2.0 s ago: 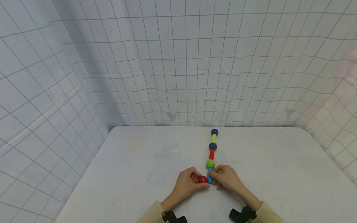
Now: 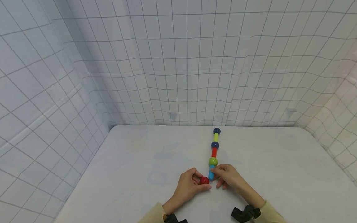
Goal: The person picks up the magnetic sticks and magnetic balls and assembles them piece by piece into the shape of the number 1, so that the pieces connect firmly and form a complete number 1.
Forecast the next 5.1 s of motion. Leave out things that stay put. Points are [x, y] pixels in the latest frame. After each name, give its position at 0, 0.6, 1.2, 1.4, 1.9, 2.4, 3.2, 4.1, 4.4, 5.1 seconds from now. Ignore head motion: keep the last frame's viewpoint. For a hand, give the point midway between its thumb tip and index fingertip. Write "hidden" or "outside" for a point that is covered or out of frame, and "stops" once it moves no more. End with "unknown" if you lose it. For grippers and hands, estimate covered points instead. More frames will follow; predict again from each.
red magnetic ball: [205, 181] [206, 182] [208, 182] [208, 182] [210, 183] [211, 184] [213, 184] stops
left hand: [201, 182] [203, 183] [204, 183] [205, 183] [207, 184] stops

